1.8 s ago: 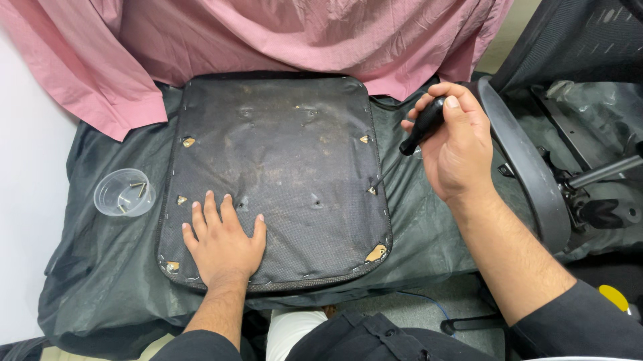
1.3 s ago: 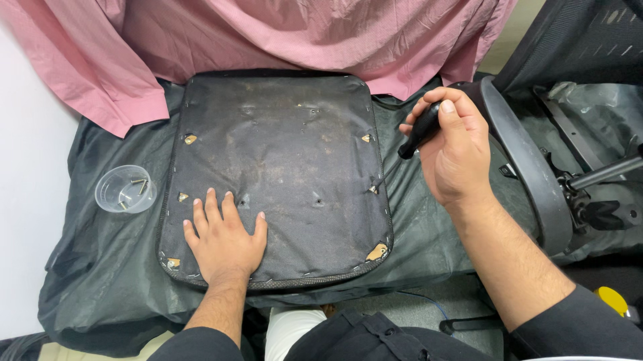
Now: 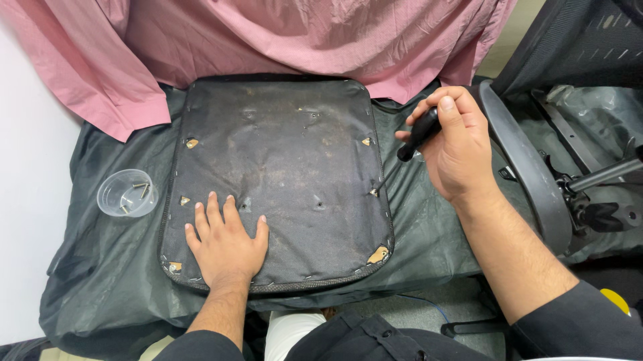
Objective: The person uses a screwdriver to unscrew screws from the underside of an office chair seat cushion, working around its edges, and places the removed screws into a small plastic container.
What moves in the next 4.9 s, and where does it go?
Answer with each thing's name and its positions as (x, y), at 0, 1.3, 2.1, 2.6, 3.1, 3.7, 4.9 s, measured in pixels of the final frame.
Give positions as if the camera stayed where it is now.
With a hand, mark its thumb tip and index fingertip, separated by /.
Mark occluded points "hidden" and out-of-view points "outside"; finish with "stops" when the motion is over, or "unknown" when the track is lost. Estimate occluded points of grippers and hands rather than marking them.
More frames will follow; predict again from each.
black-handled screwdriver: (408, 150) (399, 151) (396, 151) (396, 154) (388, 151) (406, 154) (397, 160)
right hand: (446, 100)/(433, 103) (432, 108)/(415, 103) (409, 112)/(419, 104) (420, 106)/(414, 108) (409, 115)/(407, 106) (430, 105)/(427, 114) (431, 129)/(434, 119)

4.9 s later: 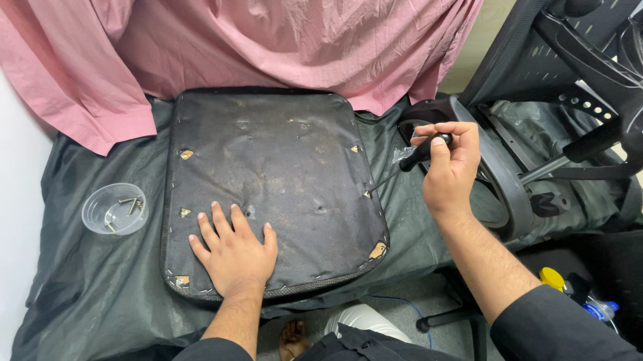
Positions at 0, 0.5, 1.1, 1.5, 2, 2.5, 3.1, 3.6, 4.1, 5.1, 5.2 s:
right hand: (437, 138)/(440, 129) (440, 133)/(441, 140) (436, 133)/(436, 135) (433, 139)/(441, 132) (411, 141)/(414, 129) (409, 137)/(410, 122) (411, 133)/(423, 136) (406, 139)/(405, 126) (406, 135)/(422, 131) (423, 145)/(442, 137) (425, 142)/(441, 136)

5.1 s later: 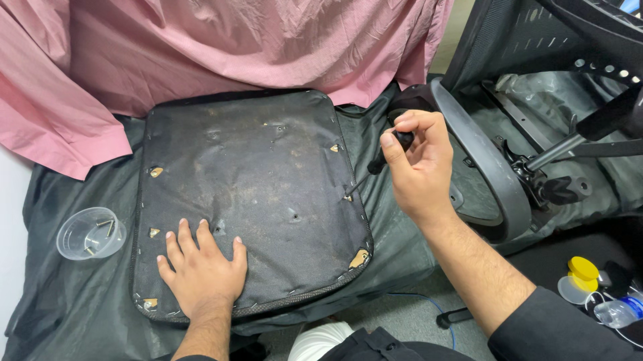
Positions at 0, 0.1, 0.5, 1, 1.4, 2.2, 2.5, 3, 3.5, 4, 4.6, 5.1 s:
black-handled screwdriver: (377, 165) (378, 164) (376, 159) (378, 158) (373, 159) (374, 162) (376, 164) (375, 156) (379, 161) (369, 156) stops
right hand: (385, 138)/(404, 126) (387, 134)/(402, 126) (394, 131)/(387, 120) (386, 130)/(386, 117) (392, 140)/(383, 111) (372, 131)/(396, 123) (367, 126)/(381, 133) (381, 123)/(382, 108) (370, 120)/(391, 125) (369, 120)/(376, 124) (347, 130)/(372, 134) (362, 131)/(377, 111)

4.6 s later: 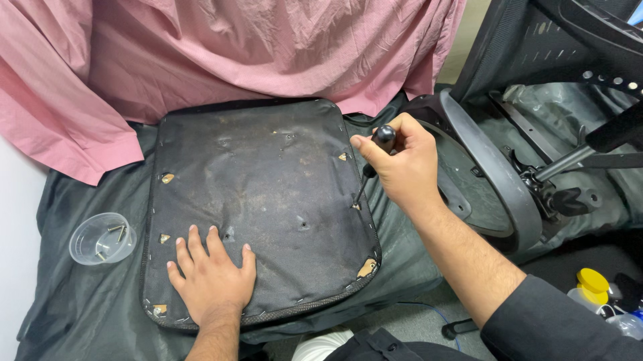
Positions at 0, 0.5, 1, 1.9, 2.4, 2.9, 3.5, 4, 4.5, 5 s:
black-handled screwdriver: (371, 168) (375, 167) (378, 165) (385, 169) (383, 168) (390, 167) (390, 168) stops
right hand: (356, 140)/(380, 143) (370, 141)/(386, 121) (380, 142)/(394, 112) (392, 141)/(394, 124) (398, 142)/(398, 128) (397, 136)/(408, 122) (395, 137)/(409, 123) (390, 147)/(404, 129) stops

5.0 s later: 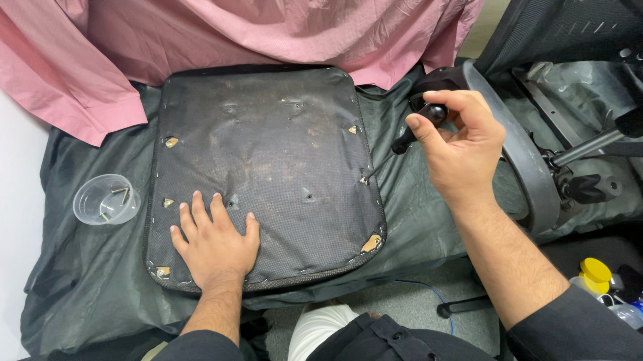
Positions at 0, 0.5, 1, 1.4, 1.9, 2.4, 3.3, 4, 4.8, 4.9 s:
black-handled screwdriver: (402, 144) (405, 142) (388, 141) (392, 141) (396, 140) (399, 148) (397, 145) (399, 147) (394, 150) (392, 151)
right hand: (407, 120)/(425, 98) (412, 110)/(435, 93) (394, 119)/(404, 91) (407, 115)/(407, 97) (414, 106)/(413, 93) (419, 112)/(416, 107) (417, 110)/(414, 107) (416, 120)/(417, 107) (418, 109)/(415, 105) (418, 109)/(417, 104)

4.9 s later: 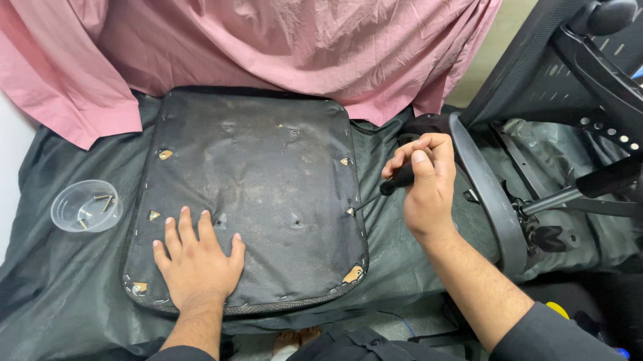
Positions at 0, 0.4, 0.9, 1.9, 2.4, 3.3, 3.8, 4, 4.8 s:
black-handled screwdriver: (390, 186) (386, 186) (381, 178) (389, 177) (390, 175) (392, 178) (381, 175) (378, 178) (387, 177)
right hand: (417, 151)/(415, 146) (416, 153)/(416, 150) (416, 142)/(401, 139) (422, 134)/(412, 149) (428, 136)/(411, 140) (431, 136)/(417, 144) (412, 133)/(403, 138) (409, 131)/(391, 142) (415, 127)/(409, 135)

